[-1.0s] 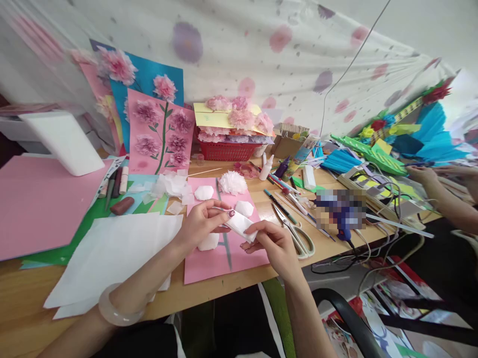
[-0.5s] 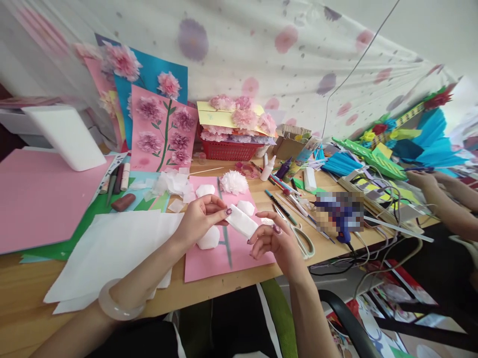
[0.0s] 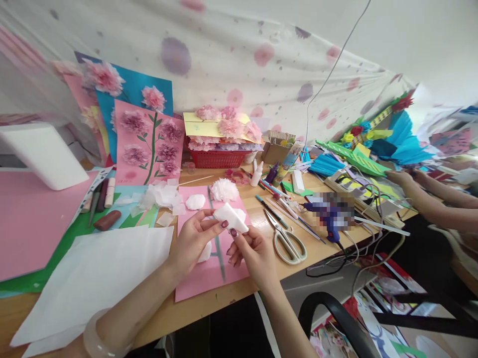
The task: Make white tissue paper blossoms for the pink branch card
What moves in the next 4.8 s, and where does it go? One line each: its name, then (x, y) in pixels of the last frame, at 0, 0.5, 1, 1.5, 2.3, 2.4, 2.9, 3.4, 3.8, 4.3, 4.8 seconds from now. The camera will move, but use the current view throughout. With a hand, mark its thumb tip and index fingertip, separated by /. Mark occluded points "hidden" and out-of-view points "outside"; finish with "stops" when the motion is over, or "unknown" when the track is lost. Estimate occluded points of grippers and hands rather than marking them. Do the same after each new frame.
small folded white tissue: (231, 218) (227, 220) (229, 224) (209, 208) (201, 200) (202, 200) (203, 201) (221, 211) stops
scissors with pale handles: (282, 236) (282, 236) (282, 236) (283, 237) (239, 246) (235, 244) (236, 242) (241, 251) (242, 251) (245, 251) (246, 255)
left hand: (227, 221)/(222, 213) (224, 220)/(226, 218) (227, 226)/(229, 223) (205, 210)/(204, 208) (198, 205)/(201, 203) (198, 206)/(202, 202) (200, 205)/(202, 204) (217, 213)/(218, 218) (216, 212)/(222, 210) (220, 215)/(223, 215) (219, 214)/(222, 217)
right hand: (234, 230)/(233, 238) (239, 227)/(228, 234) (235, 230)/(228, 248) (289, 247)/(291, 247) (280, 242)/(224, 253) (274, 239)/(223, 254) (269, 238)/(224, 250) (256, 241)/(233, 252) (258, 242)/(235, 256) stops

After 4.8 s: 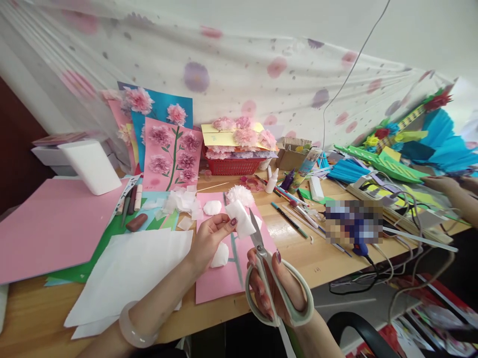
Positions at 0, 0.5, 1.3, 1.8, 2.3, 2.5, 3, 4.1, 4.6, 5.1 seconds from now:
small folded white tissue: (240, 219) (242, 221) (250, 229) (245, 224) (243, 224) (249, 234) (253, 243) (252, 243) (253, 235) (248, 226)
scissors with pale handles: (265, 261) (265, 261) (268, 255) (267, 255) (299, 250) (304, 251) stops
left hand: (237, 220)/(240, 223) (240, 222)/(243, 224) (248, 231)/(252, 229) (240, 224)/(241, 228) (240, 227)/(234, 218) (247, 236)/(241, 225) (249, 240)/(250, 233) (240, 242)/(252, 245) (244, 240)/(247, 226) (247, 231)/(248, 230)
right hand: (274, 249)/(253, 263) (280, 250)/(249, 255) (285, 244)/(252, 273) (275, 246)/(254, 244) (301, 251)/(297, 248) (281, 243)/(277, 233) (260, 238)/(259, 241) (262, 240)/(258, 230) (258, 242)/(261, 231) (257, 237)/(263, 232)

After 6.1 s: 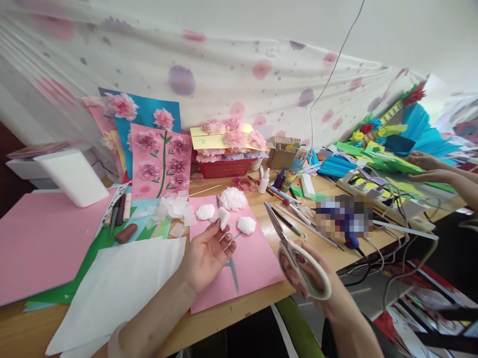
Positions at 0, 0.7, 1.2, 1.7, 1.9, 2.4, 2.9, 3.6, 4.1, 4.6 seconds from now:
small folded white tissue: (223, 218) (218, 216) (225, 217) (237, 228) (238, 231) (241, 232) (241, 235) (242, 236) (252, 249) (248, 248)
scissors with pale handles: (291, 251) (258, 255) (261, 257) (264, 265) (265, 268) (264, 270) (264, 274) (292, 247) (295, 249) (295, 249)
left hand: (220, 225)/(220, 224) (217, 223)/(219, 222) (221, 224)/(220, 223) (234, 232)/(234, 236) (235, 235)/(234, 239) (237, 240)/(237, 245) (238, 240)/(235, 245) (231, 243)/(236, 236) (240, 249)/(250, 247) (236, 248)/(242, 250)
right hand: (297, 260)/(293, 263) (272, 260)/(251, 284) (281, 260)/(253, 271) (280, 263)/(249, 271) (285, 265)/(251, 275) (272, 263)/(254, 281) (261, 269)/(256, 284) (298, 253)/(291, 244) (258, 258)/(257, 240) (255, 253)/(252, 248)

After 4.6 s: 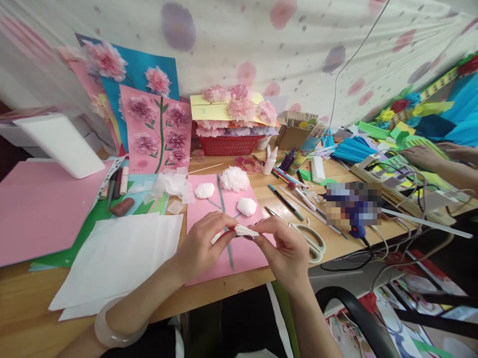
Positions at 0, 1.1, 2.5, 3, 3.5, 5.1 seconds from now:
small folded white tissue: (245, 231) (235, 229) (242, 234) (242, 235) (251, 234) (251, 237)
left hand: (233, 230)/(239, 232) (232, 222)/(232, 224) unknown
right hand: (252, 236)/(249, 231) (239, 237)/(238, 231) (245, 224)/(237, 216) (245, 225)/(238, 220) (252, 223)/(246, 215) (252, 225)/(250, 219)

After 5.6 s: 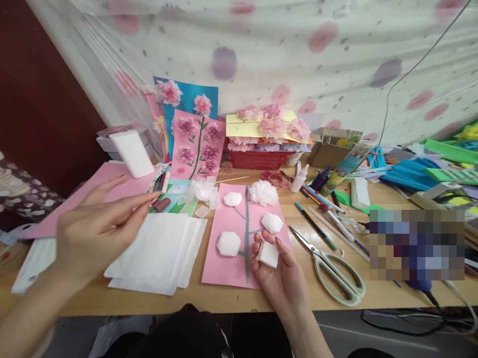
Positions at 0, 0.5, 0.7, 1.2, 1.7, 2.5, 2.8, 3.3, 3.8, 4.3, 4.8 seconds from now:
small folded white tissue: (269, 255) (270, 253) (272, 243) (269, 241) (276, 221) (284, 220) (277, 218) (265, 214) (255, 211) (249, 224) (249, 224)
scissors with pale handles: (323, 260) (323, 260) (323, 260) (323, 260) (323, 260) (323, 260) (322, 252) (334, 246) (335, 242) stops
left hand: (158, 205)/(164, 177) (239, 276)/(250, 237) (240, 257)/(249, 234) (245, 275)/(248, 238) (254, 272)/(249, 223) (238, 250)/(237, 222) (238, 249)/(235, 226) (241, 255)/(236, 233) (240, 215)/(239, 215) (239, 224)/(246, 224) (237, 226)/(238, 229)
right hand: (272, 239)/(268, 234) (274, 237)/(265, 232) (273, 229)/(263, 222) (257, 230)/(252, 227) (281, 202)/(269, 201) (270, 202)/(271, 208) (317, 253)/(310, 241) (324, 230)/(327, 233) (260, 193)/(248, 195) (250, 216)/(242, 208) (249, 218)/(239, 210)

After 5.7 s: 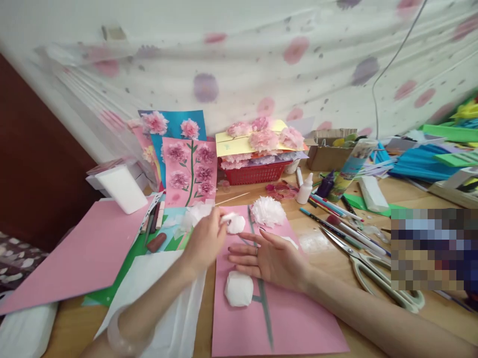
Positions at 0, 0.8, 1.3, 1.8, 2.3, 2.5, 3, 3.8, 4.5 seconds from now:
small folded white tissue: (222, 215) (226, 197) stops
white tissue sheet: (153, 288) (153, 288) (153, 288) (141, 295) (147, 293) (156, 284) (161, 270) (242, 239) (238, 244)
left hand: (226, 220)/(230, 216) (183, 228)/(185, 223) (145, 265)/(140, 259) (144, 252)/(141, 245) (144, 251)/(137, 252) (133, 248)/(136, 245) (141, 240)/(140, 234) (233, 242)/(230, 221) (217, 233)/(220, 224)
right hand: (260, 229)/(244, 237) (265, 229)/(251, 237) (261, 240)/(248, 243) (260, 244)/(249, 245) (260, 245)/(249, 246) (259, 247)/(249, 248) (254, 259)/(243, 243) (260, 232)/(255, 231) (263, 235)/(257, 235)

